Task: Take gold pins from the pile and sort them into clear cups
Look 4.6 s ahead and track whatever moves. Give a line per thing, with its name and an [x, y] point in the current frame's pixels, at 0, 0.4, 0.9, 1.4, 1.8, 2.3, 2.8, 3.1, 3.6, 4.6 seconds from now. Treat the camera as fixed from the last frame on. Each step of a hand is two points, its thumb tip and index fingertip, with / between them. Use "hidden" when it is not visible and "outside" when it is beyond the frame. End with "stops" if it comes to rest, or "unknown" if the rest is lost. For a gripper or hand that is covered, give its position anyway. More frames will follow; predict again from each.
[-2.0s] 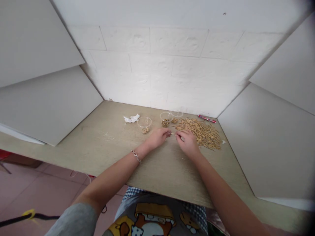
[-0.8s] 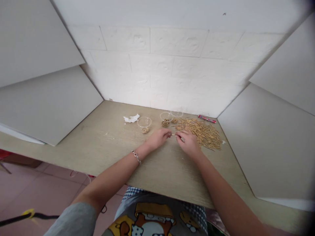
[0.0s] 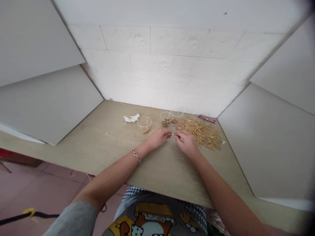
left hand: [169, 135]/[171, 138] [169, 135]/[171, 138] [168, 135]/[171, 137] [169, 134]/[172, 135] [171, 134]/[173, 134] [170, 133]/[174, 129] [173, 134]/[175, 130] [173, 133]/[173, 137] stops

